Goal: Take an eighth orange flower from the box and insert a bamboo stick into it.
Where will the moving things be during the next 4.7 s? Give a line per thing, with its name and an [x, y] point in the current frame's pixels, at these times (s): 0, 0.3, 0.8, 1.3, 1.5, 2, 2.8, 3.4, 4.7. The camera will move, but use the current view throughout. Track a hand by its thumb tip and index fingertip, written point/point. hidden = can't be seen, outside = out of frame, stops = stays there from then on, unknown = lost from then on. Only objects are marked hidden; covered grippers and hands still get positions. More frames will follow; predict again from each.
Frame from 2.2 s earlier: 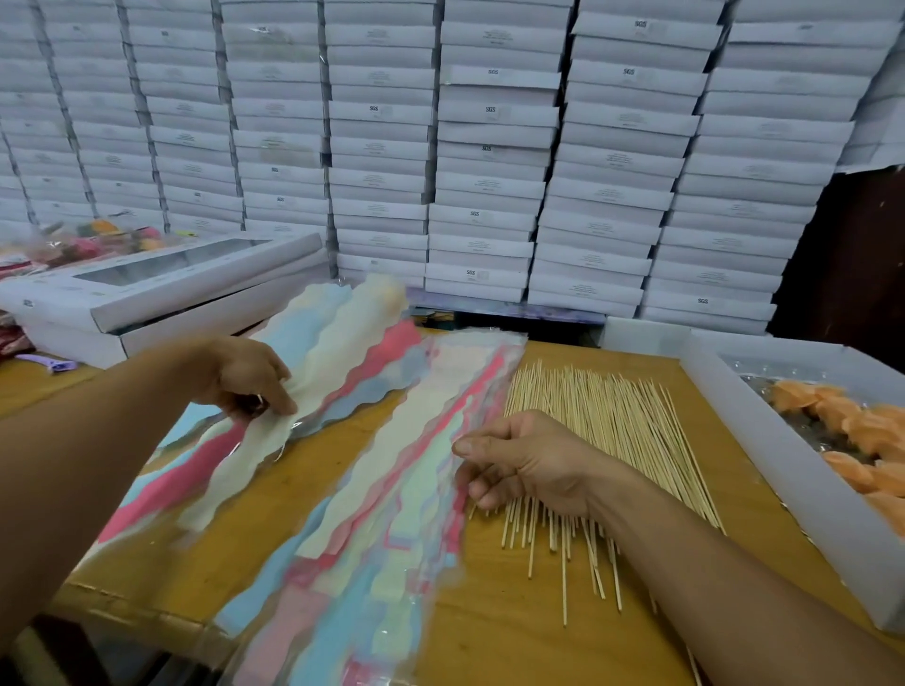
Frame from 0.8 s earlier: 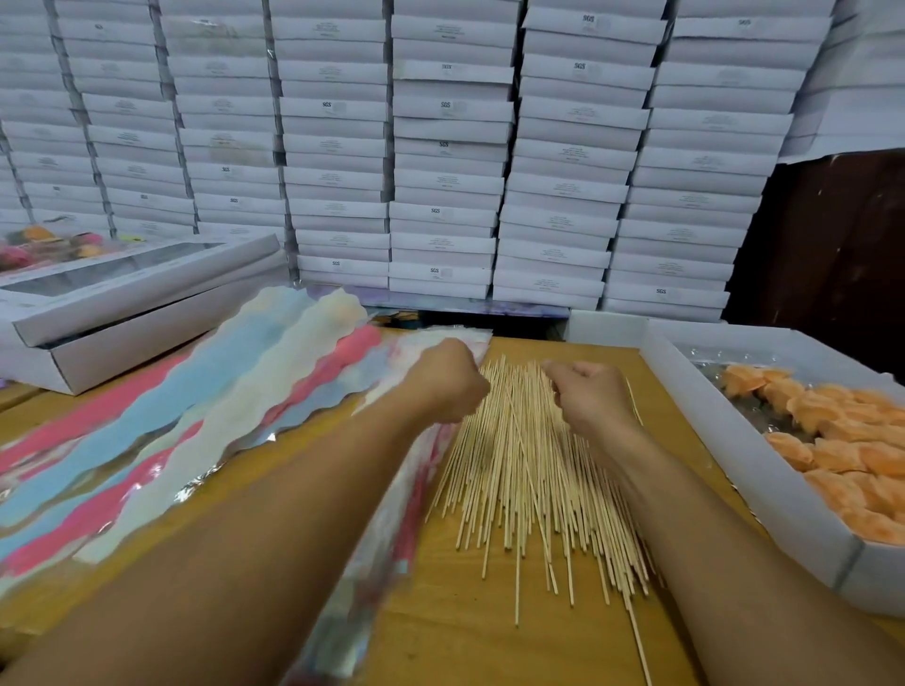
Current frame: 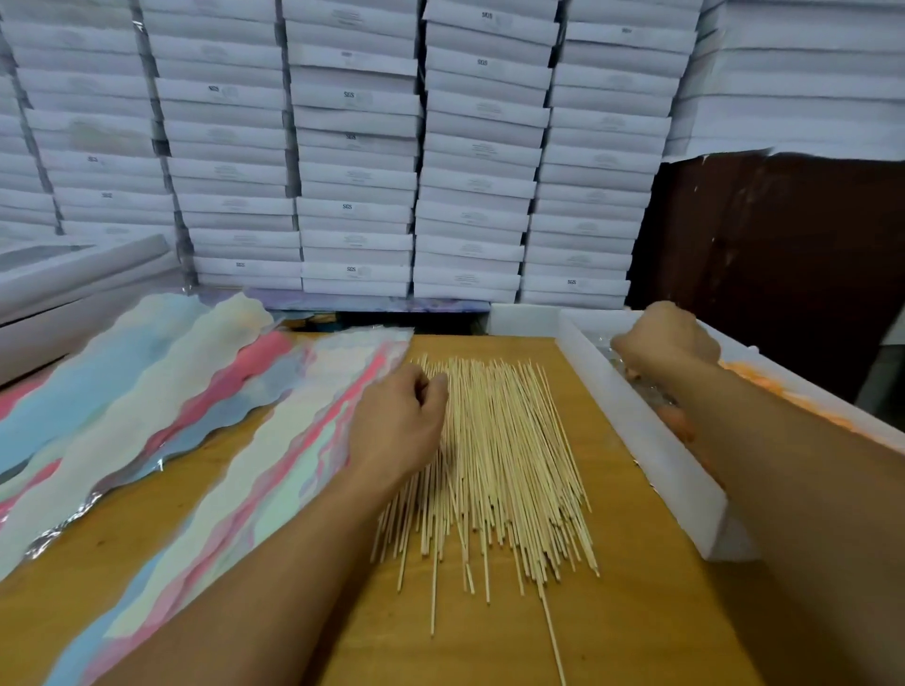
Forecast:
orange flower head: [633, 362] [633, 362] [635, 351] [621, 350] [622, 350] [631, 322] [482, 389] [443, 373] [419, 366]
left hand: [438, 368]/[427, 404] [440, 368]/[431, 402] [449, 375]/[434, 410] [457, 379]/[445, 413] [458, 378]/[444, 414] [458, 378]/[446, 411] [493, 421]/[486, 393] [449, 381]/[429, 364] [430, 367]/[419, 366]
right hand: [629, 344]/[641, 346] [617, 365]/[650, 368] [623, 366]/[641, 376] [613, 363]/[638, 338] [638, 384]/[634, 364] [640, 332]/[641, 304] [468, 394]/[483, 348] [468, 424]/[493, 412] [482, 398]/[472, 414]

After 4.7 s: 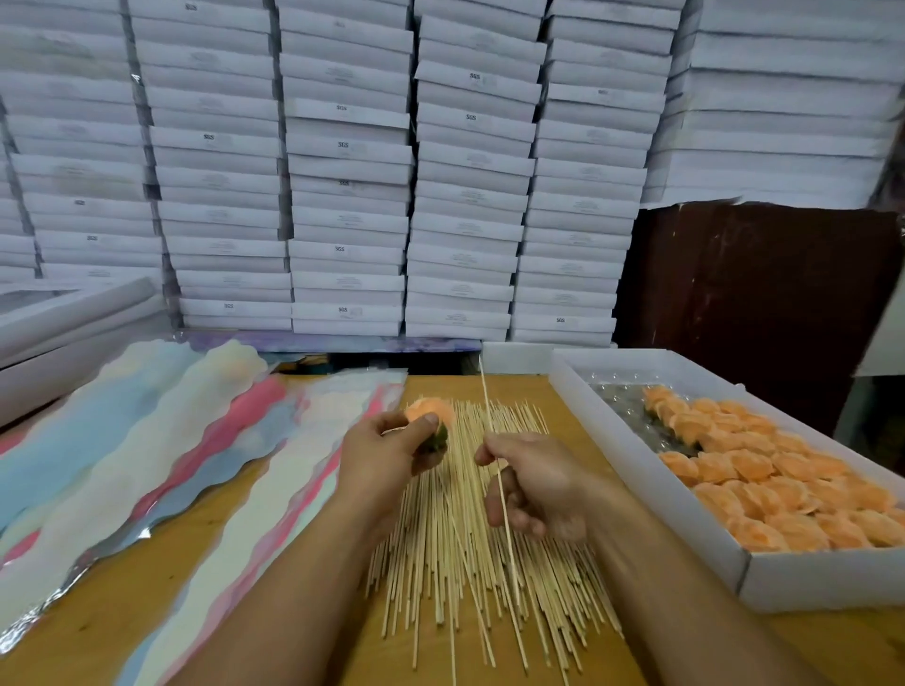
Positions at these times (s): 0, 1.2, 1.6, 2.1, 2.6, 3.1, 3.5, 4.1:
orange flower head: [430, 421] [411, 400] [405, 394] stops
thin bamboo stick: [501, 488] [531, 535] [505, 559] [507, 554] [509, 556] stops
left hand: [435, 417]/[423, 415] [410, 399]/[409, 400] [403, 391]/[412, 395] stops
right hand: [488, 447]/[477, 464] [468, 435]/[437, 455] [446, 485]/[430, 510] [452, 475]/[433, 499] stops

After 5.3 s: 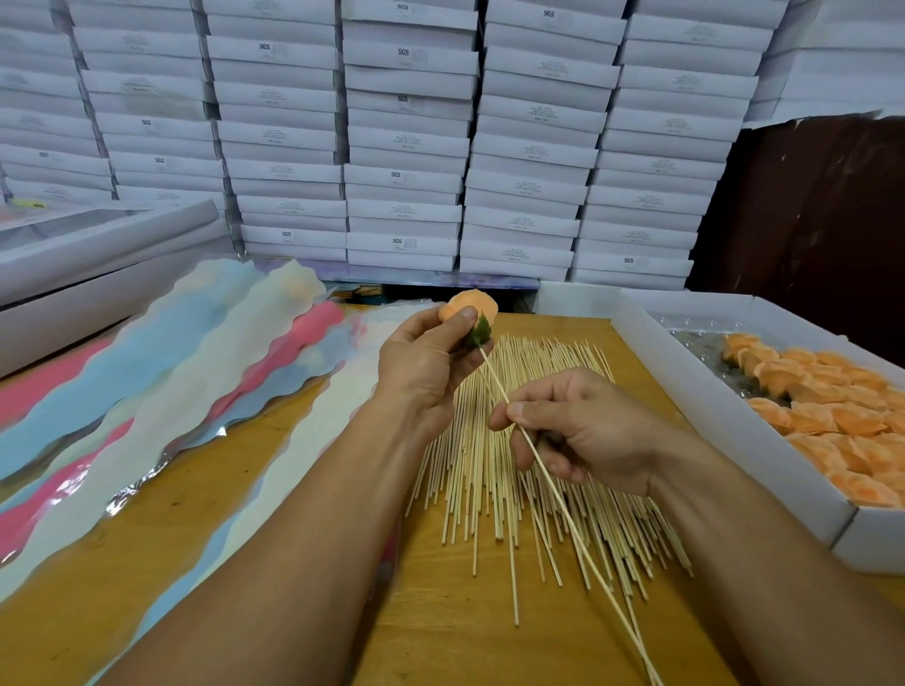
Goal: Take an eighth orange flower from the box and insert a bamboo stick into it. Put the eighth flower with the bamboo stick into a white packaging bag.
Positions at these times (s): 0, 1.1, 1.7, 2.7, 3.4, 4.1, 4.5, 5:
white wavy-edged packaging bag: [308, 441] [308, 441] [308, 441] [401, 335] [359, 457] [367, 467] [393, 482] [394, 486]
orange flower head: [472, 315] [491, 339] [533, 305] [490, 300] [509, 278] [491, 279] [491, 278] [493, 263]
thin bamboo stick: [560, 501] [535, 515] [533, 489] [525, 471] [513, 456] [512, 460] [512, 458] [518, 445]
left hand: [472, 317]/[460, 314] [446, 385]/[450, 384] [483, 371]/[482, 390] [387, 348]/[370, 352] [382, 357]/[380, 370] [389, 331]/[384, 327] [393, 312]/[390, 338] [422, 369]/[429, 370]
right hand: [507, 408]/[491, 427] [507, 416]/[487, 433] [529, 376]/[505, 388] [505, 396]/[482, 396] [508, 408]/[481, 418] [505, 417]/[478, 427] [504, 415]/[477, 425] [506, 396]/[485, 415]

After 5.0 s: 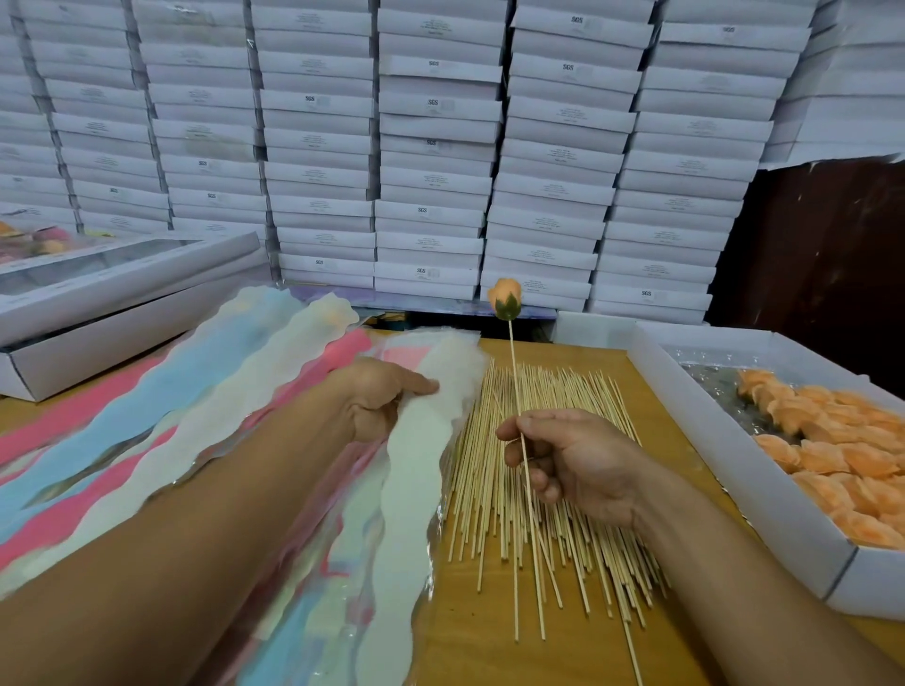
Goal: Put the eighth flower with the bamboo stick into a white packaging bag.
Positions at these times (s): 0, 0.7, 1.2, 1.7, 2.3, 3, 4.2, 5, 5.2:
white wavy-edged packaging bag: [407, 502] [440, 535] [444, 524] [426, 531] [421, 541] [425, 540] [420, 531] [415, 527] [426, 522]
orange flower head: [506, 298] [498, 296] [454, 315] [539, 271] [686, 170] [587, 203] [558, 242] [558, 288] [516, 316]
thin bamboo stick: [526, 470] [524, 471] [511, 484] [562, 442] [594, 278] [530, 319] [503, 355] [517, 360] [515, 375]
left hand: [438, 394]/[445, 395] [469, 370]/[471, 404] [456, 400]/[468, 408] [467, 413]/[463, 417] [483, 437]/[465, 426] [483, 436]/[475, 410] [478, 406]/[472, 405] [482, 411]/[485, 411] [478, 393]/[492, 404]
right hand: [515, 422]/[495, 440] [512, 427]/[497, 441] [494, 448]/[481, 473] [551, 392]/[534, 409] [598, 260]/[586, 266] [524, 309]/[517, 318] [482, 366]/[475, 377] [504, 331]/[492, 339] [470, 372]/[451, 372]

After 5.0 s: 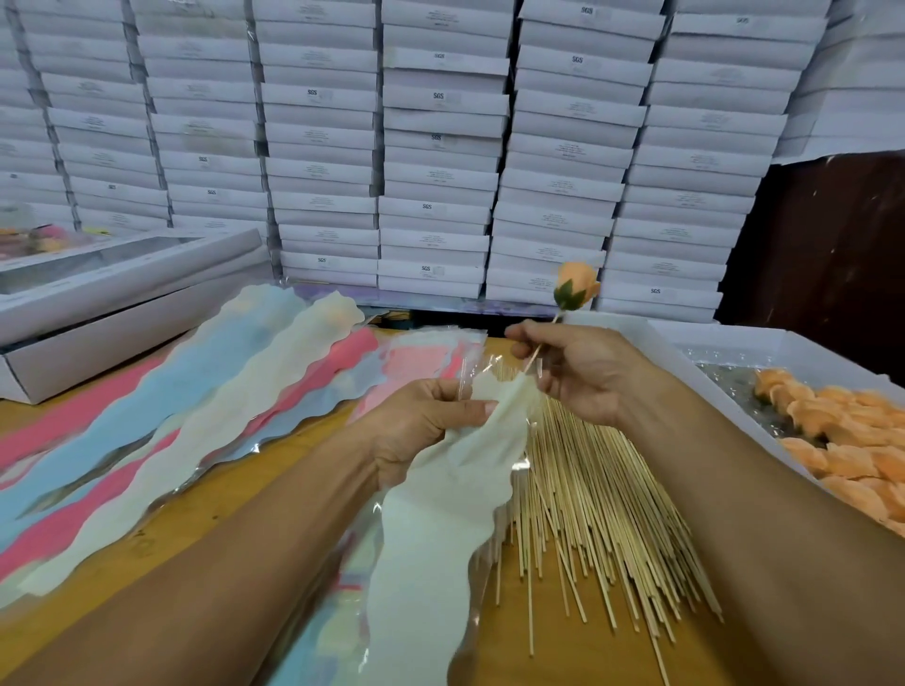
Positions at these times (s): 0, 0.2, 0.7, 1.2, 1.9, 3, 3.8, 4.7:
white wavy-edged packaging bag: [431, 537] [442, 532] [434, 544] [441, 538] [442, 536] [450, 542] [432, 540] [431, 548]
orange flower head: [575, 286] [531, 314] [512, 332] [517, 321] [466, 301] [446, 314] [488, 279] [599, 194]
thin bamboo stick: [532, 361] [530, 377] [554, 488] [512, 355] [496, 491] [512, 509] [531, 442] [516, 336]
left hand: [498, 414]/[501, 414] [494, 396]/[508, 407] [495, 410]/[507, 419] [509, 426]/[529, 425] [500, 414]/[511, 420] [498, 407]/[503, 417] [485, 426]/[484, 428] [495, 437]/[493, 436]
right hand: [518, 331]/[506, 339] [483, 373]/[463, 373] [511, 350]/[520, 384] [491, 360]/[482, 364] [481, 388]/[473, 397] [480, 415]/[462, 412] [516, 417]/[509, 423] [512, 330]/[515, 335]

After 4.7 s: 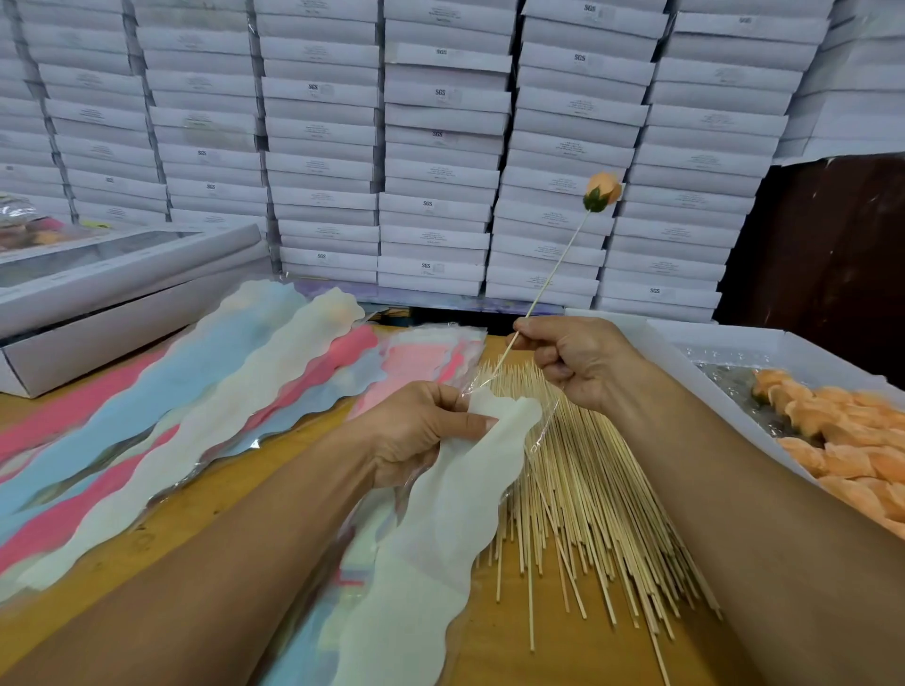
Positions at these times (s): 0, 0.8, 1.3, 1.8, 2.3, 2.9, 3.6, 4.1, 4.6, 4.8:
white wavy-edged packaging bag: [431, 545] [442, 542] [439, 547] [438, 548] [447, 545] [461, 557] [500, 541] [483, 548] stops
orange flower head: [602, 192] [571, 188] [633, 179] [600, 179] [557, 172] [536, 228] [510, 268] [513, 280] [522, 295] [523, 301]
thin bamboo stick: [518, 334] [514, 327] [537, 295] [513, 309] [503, 316] [493, 378] [497, 406] [477, 428] [476, 450] [479, 454]
left hand: [496, 434]/[494, 433] [495, 424]/[498, 418] [498, 438]/[490, 427] [498, 438]/[503, 429] [501, 405]/[503, 413] [496, 412]/[498, 419] [477, 373]/[493, 397] [492, 401]/[492, 399] [501, 418]/[499, 414] [500, 409]/[508, 408]
right hand: [514, 328]/[517, 333] [500, 346]/[506, 352] [519, 310]/[521, 315] [501, 322]/[504, 326] [483, 351]/[487, 358] [496, 326]/[488, 347] [485, 361]/[472, 363] [506, 322]/[489, 341] [527, 295]/[509, 312] [520, 307]/[507, 323]

